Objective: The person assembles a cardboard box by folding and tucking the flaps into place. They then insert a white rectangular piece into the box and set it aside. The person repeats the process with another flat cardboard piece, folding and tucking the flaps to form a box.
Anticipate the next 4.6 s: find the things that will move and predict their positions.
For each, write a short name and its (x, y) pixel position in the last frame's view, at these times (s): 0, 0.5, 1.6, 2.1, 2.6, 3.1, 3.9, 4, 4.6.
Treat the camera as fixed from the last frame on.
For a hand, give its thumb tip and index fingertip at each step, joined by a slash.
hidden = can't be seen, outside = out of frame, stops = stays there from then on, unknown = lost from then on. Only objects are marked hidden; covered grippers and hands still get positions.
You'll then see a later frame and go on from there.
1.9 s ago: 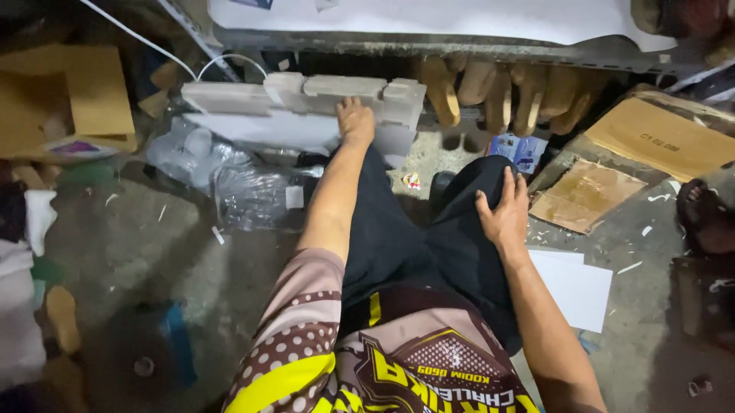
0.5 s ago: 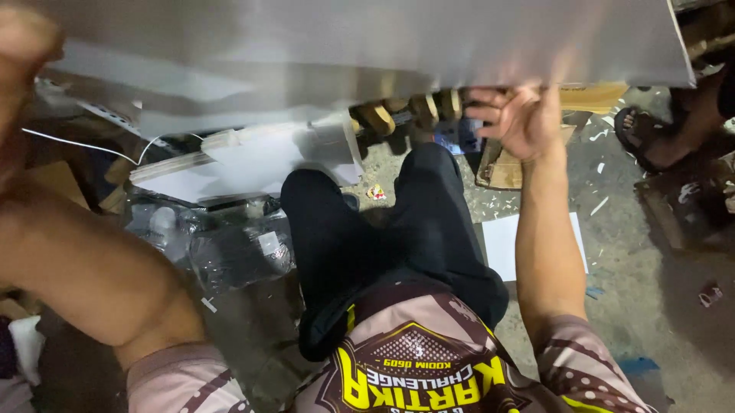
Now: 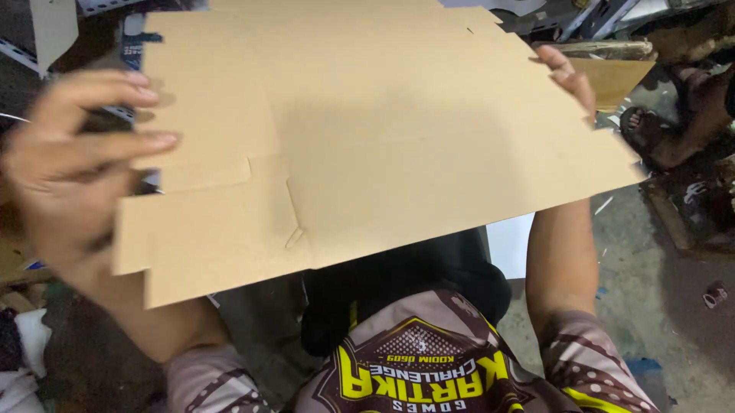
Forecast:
flat brown and white cardboard box blank: (362, 120) (367, 135) (368, 138) (365, 144) (368, 157) stops
left hand: (154, 136)/(170, 139) (266, 202)/(261, 181) (276, 205)/(276, 200) (310, 197)/(299, 188) (442, 226)/(449, 200) (446, 219)/(451, 201) (456, 205)/(451, 206) (451, 203)/(447, 205) (455, 202)/(455, 203)
right hand: (553, 82)/(537, 58) (489, 138)/(491, 114) (475, 151)/(474, 141) (498, 187)/(488, 192) (468, 211)/(472, 207) (467, 216)/(469, 213) (469, 215)/(470, 213) stops

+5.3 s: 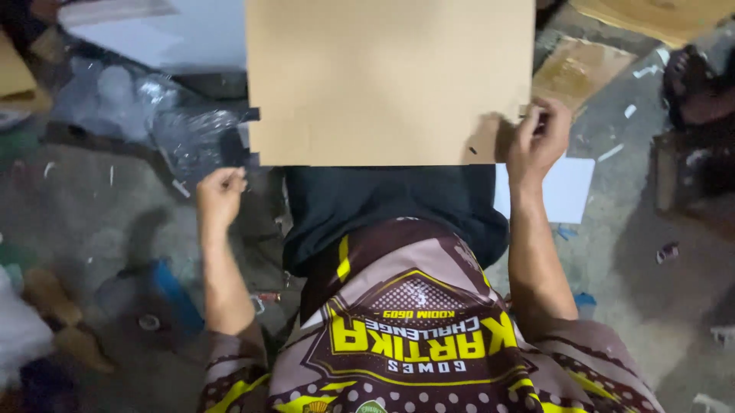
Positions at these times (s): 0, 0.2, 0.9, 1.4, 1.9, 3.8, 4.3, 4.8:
flat brown and white cardboard box blank: (388, 55) (388, 56) (391, 62) (380, 66) (382, 68) (342, 82) (394, 56) (432, 52)
left hand: (241, 170)/(242, 172) (256, 156)/(263, 165) (287, 159)/(293, 157) (293, 163)/(293, 163) (290, 150)/(291, 163) (384, 310)/(360, 320) (429, 209)/(414, 190) (376, 188)/(383, 132)
right hand: (534, 107)/(535, 97) (410, 103)/(403, 94) (287, 65)/(302, 70) (270, 117)/(285, 127) (305, 159)/(313, 152) (276, 205)/(276, 202) (418, 178)/(406, 131) (432, 169)/(422, 125)

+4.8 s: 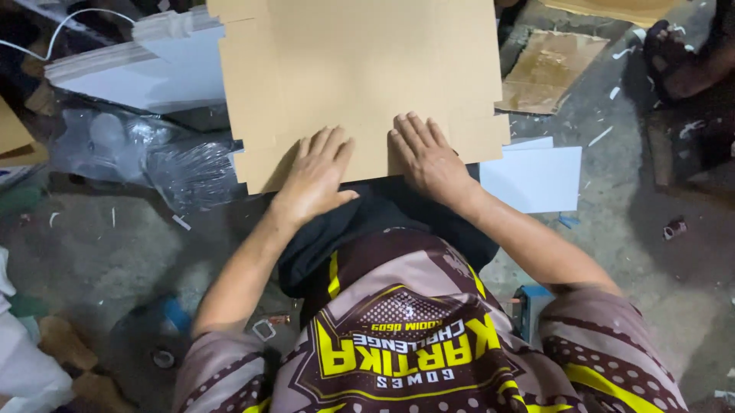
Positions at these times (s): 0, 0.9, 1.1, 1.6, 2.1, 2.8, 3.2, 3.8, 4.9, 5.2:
flat brown and white cardboard box blank: (362, 67) (360, 74) (360, 71) (356, 61) (362, 62) (380, 55) (381, 61) (337, 69) (334, 79) (360, 65)
left hand: (354, 201)/(354, 145) (336, 199)/(345, 161) (338, 172)/(342, 156) (334, 101)/(296, 98) (335, 101)/(300, 54) (335, 98)/(295, 55) (337, 100)/(296, 57) (418, 153)/(397, 111) (298, 132)/(270, 100) (317, 132)/(305, 116)
right hand: (409, 174)/(392, 134) (407, 190)/(395, 157) (407, 167)/(399, 144) (392, 92)/(396, 49) (386, 96)/(390, 45) (398, 179)/(412, 133) (402, 146)/(417, 104) (400, 143)/(406, 104) (417, 128)/(426, 91) (462, 119)/(468, 93)

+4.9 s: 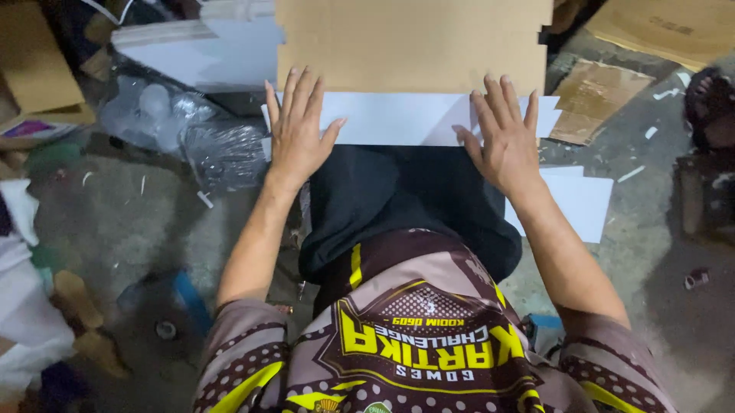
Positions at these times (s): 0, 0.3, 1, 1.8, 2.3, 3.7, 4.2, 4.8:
left hand: (344, 116)/(323, 81) (363, 118)/(354, 101) (475, 126)/(479, 116) (479, 129)/(482, 128) (480, 133)/(477, 135) (491, 137)/(487, 123) (490, 135)/(484, 132) (470, 135)/(471, 131)
right hand: (459, 129)/(475, 93) (507, 125)/(517, 100) (525, 167)/(541, 141) (490, 162)/(509, 138) (479, 151)/(495, 131) (498, 134)/(499, 125) (499, 133)/(499, 127) (486, 143)/(495, 137)

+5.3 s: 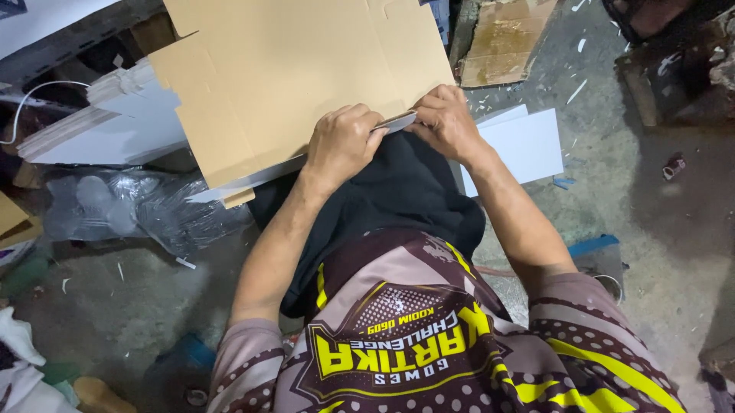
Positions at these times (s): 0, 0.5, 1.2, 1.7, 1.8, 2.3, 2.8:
flat brown and white cardboard box blank: (303, 75) (303, 75) (303, 76) (299, 72) (300, 74) (290, 72) (286, 72)
left hand: (382, 128)/(380, 126) (383, 130)/(382, 127) (369, 140)/(364, 110) (373, 138)/(353, 86) (375, 141)/(360, 118) (346, 146)/(332, 129) (251, 221)/(238, 200)
right hand: (407, 130)/(418, 125) (402, 125)/(401, 110) (391, 127)/(388, 111) (386, 103)/(392, 101) (405, 92)/(410, 94) (367, 115)/(366, 103) (272, 168)/(276, 161)

